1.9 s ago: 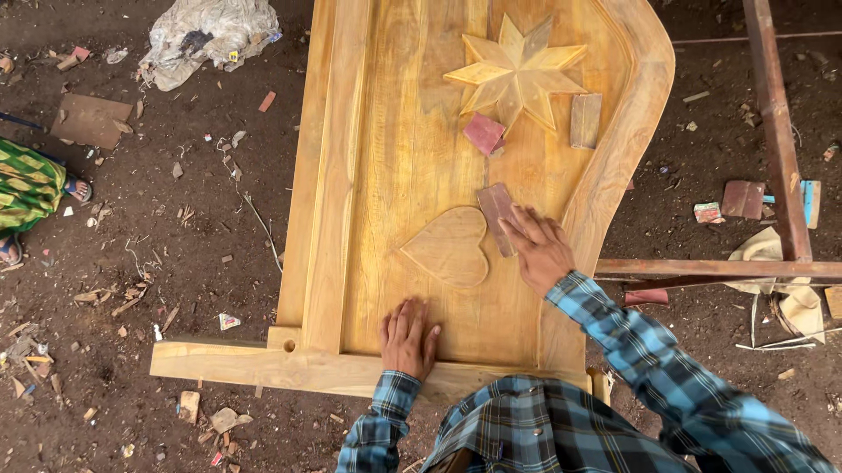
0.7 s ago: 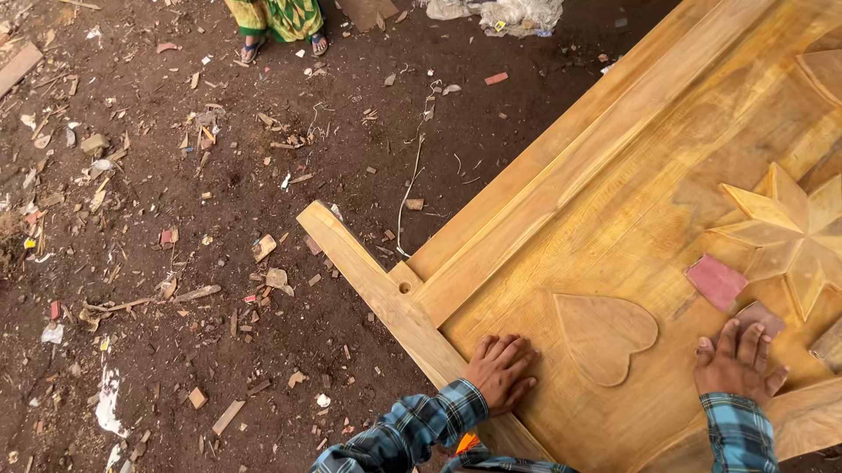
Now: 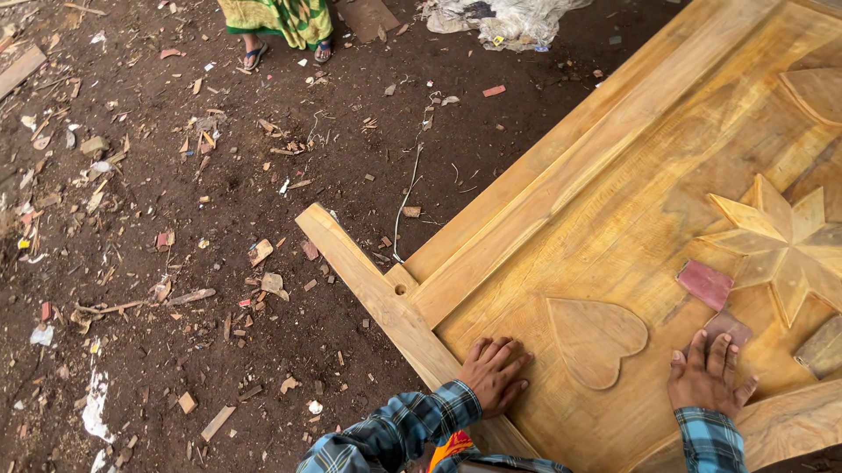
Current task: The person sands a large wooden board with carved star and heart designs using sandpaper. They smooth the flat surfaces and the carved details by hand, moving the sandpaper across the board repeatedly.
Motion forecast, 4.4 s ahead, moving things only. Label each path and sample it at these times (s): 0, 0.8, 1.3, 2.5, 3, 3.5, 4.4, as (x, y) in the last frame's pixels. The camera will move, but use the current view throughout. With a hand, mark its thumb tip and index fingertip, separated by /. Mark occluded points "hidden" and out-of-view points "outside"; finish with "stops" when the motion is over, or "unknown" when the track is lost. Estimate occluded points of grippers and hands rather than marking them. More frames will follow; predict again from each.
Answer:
maroon sandpaper sheet: (726, 332) (665, 392) (663, 398) (655, 394) (646, 393) (646, 395) (653, 379)
left hand: (525, 383)/(531, 353) (521, 389)/(530, 357) (542, 419)/(567, 396) (551, 401)/(565, 374) (542, 401)/(557, 375) (539, 399)/(554, 377) (525, 404)/(543, 382)
right hand: (676, 353)/(705, 329) (616, 414)/(645, 392) (611, 415)/(641, 396) (599, 405)/(632, 392) (594, 404)/(629, 391) (592, 405)/(627, 392) (608, 401)/(634, 380)

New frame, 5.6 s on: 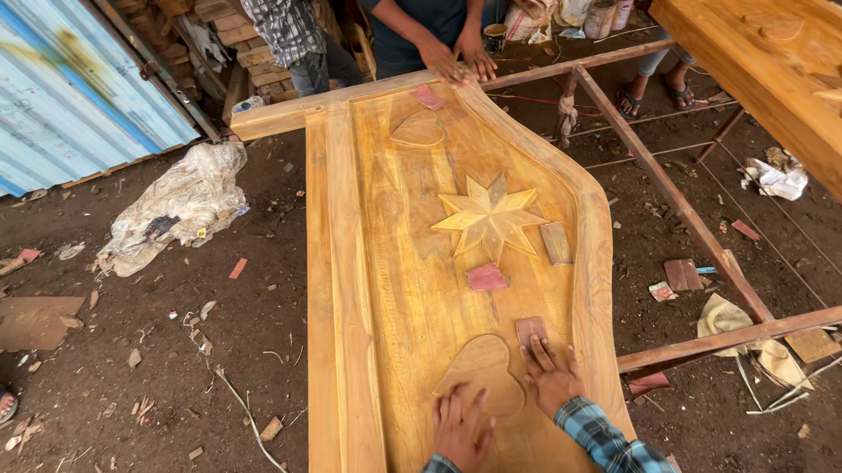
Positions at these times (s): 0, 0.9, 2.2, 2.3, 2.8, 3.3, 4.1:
maroon sandpaper sheet: (531, 334) (537, 357) (542, 354) stops
pink sandpaper piece: (485, 277) hidden hidden hidden (480, 366) (529, 263) (561, 169)
worn gray-brown sandpaper piece: (556, 243) (556, 243) (461, 349) (458, 348) (470, 348) (525, 240) (558, 154)
left hand: (489, 423)/(482, 389) (462, 302)/(465, 292) (443, 348)/(464, 346) (450, 352)/(466, 353) (465, 358)/(478, 356) (360, 350)/(329, 341) (344, 361)/(313, 360)
right hand: (526, 376)/(523, 346) (541, 341)/(531, 322) (484, 379)/(468, 359) (483, 386)/(468, 361) (485, 388)/(480, 352) (536, 262)/(535, 247) (571, 181)/(571, 159)

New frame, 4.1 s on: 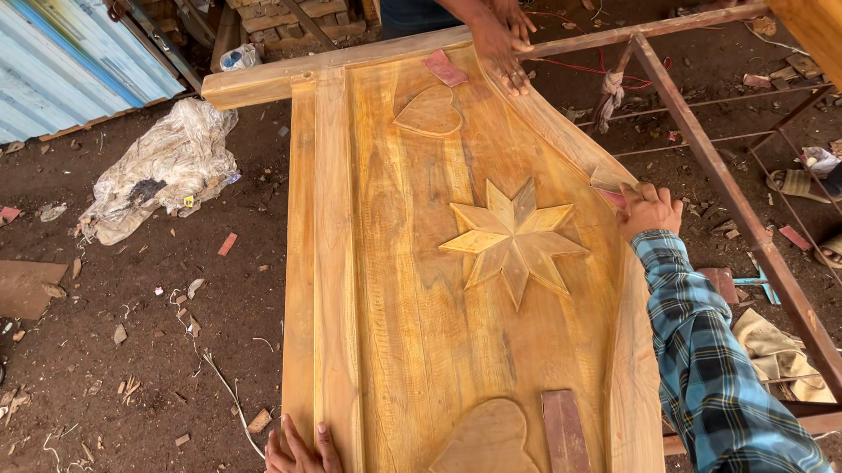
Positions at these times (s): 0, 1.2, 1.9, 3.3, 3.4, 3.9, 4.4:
maroon sandpaper sheet: (566, 432) (538, 291) (544, 321) (577, 425) (558, 428) (560, 400) (483, 364)
worn gray-brown sandpaper piece: (609, 177) (614, 196) stops
left hand: (322, 424)/(285, 420) (321, 428)/(289, 414) (325, 426)/(295, 411) (337, 431)/(299, 414) (349, 437)/(301, 417) (352, 447)/(305, 426) (355, 448)/(318, 424)
right hand: (622, 213)/(625, 184) (521, 328)/(526, 295) (531, 359)/(533, 326) (579, 465)/(561, 427) (566, 471)/(550, 437) (562, 439)/(546, 406) (494, 394)/(465, 368)

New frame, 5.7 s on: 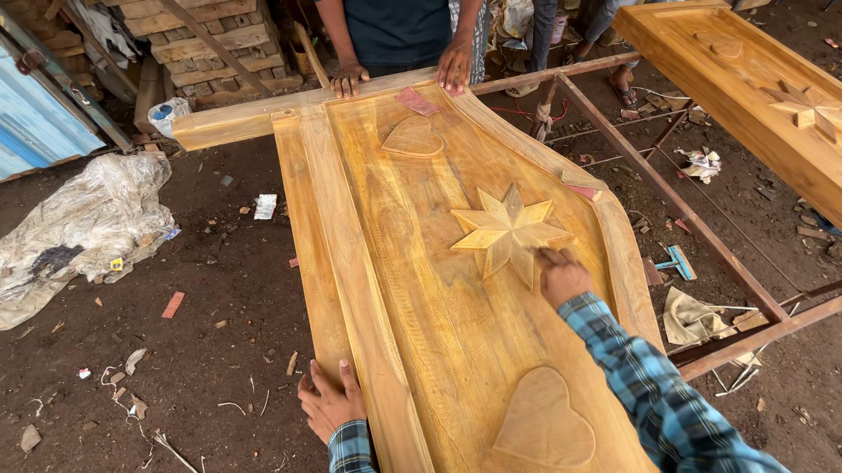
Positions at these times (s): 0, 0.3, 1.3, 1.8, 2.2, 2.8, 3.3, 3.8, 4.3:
maroon sandpaper sheet: (547, 259) (499, 266) (502, 252) (498, 265) (527, 259) (485, 237) (464, 275) (466, 375) (499, 439)
left hand: (343, 364)/(310, 365) (342, 365)/(308, 366) (342, 363)/(309, 366) (344, 362)/(311, 363) (346, 366)/(313, 365) (342, 362)/(310, 362) (341, 359)/(307, 360) (346, 387)/(306, 384) (358, 452)/(314, 441)
right hand: (547, 276)/(533, 254) (508, 274)/(500, 260) (501, 270)/(492, 252) (494, 281)/(483, 266) (507, 253)/(508, 244) (492, 246)/(481, 237) (454, 290)/(443, 278) (466, 402)/(443, 382) outside/(469, 455)

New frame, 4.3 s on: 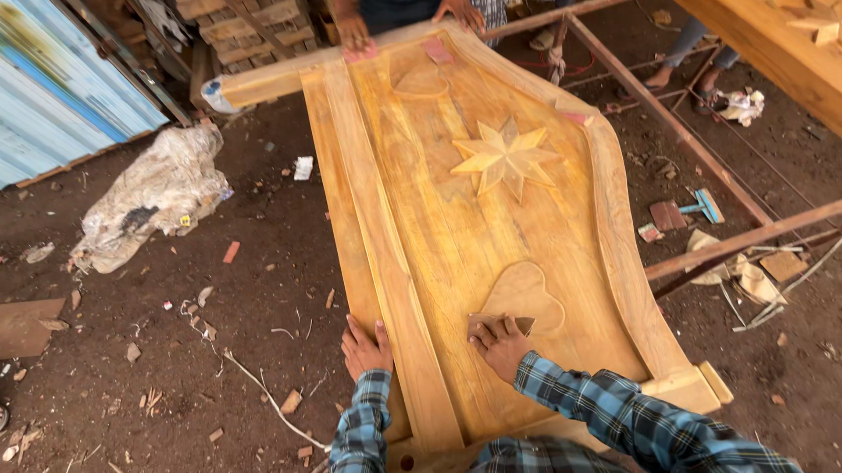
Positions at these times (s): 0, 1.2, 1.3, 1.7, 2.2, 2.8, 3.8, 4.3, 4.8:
maroon sandpaper sheet: (497, 325) (554, 302) (551, 291) (565, 321) (577, 287) (559, 275) (567, 291) (578, 314) (590, 326)
right hand: (490, 353)/(472, 337) (556, 323)/(532, 302) (538, 309)/(519, 289) (581, 348)/(557, 324) (570, 280)/(578, 271) (562, 279)/(565, 264) (570, 292)/(563, 283) (572, 311)/(573, 307) (587, 321)/(586, 310)

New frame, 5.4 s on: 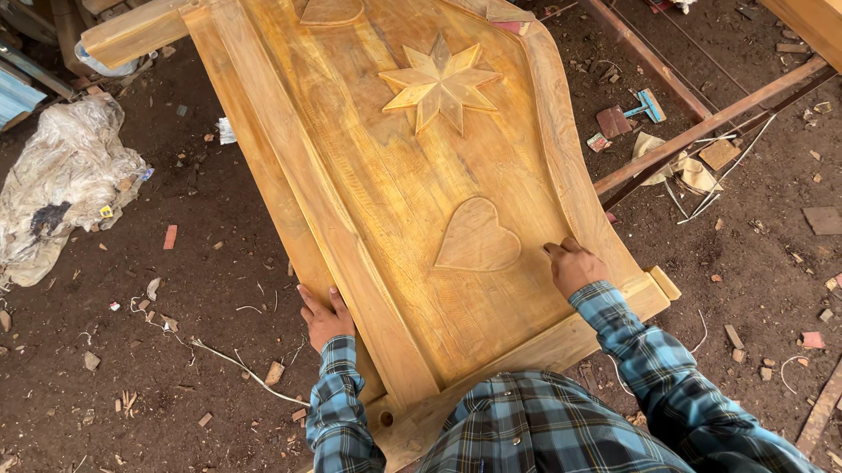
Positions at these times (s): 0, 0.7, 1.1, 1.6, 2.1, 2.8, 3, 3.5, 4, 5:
maroon sandpaper sheet: (566, 247) (534, 278) (523, 282) (521, 281) (521, 283) (478, 246) (482, 273) (482, 268) (470, 263) (473, 268)
left hand: (333, 289)/(296, 286) (333, 291)/(297, 289) (333, 290)/(296, 288) (331, 290)/(294, 289) (338, 289)/(302, 283) (472, 282)/(453, 255) (472, 280)/(451, 255) (466, 277)/(444, 254) (466, 275)/(446, 253) (456, 269)/(434, 252)
right hand: (548, 263)/(542, 253) (539, 290)/(528, 272) (527, 291)/(508, 277) (530, 291)/(511, 274) (535, 294)/(517, 271) (487, 267)/(481, 236) (486, 285)/(481, 256) (486, 284)/(479, 257) (478, 280)/(471, 254) (476, 281)/(468, 254)

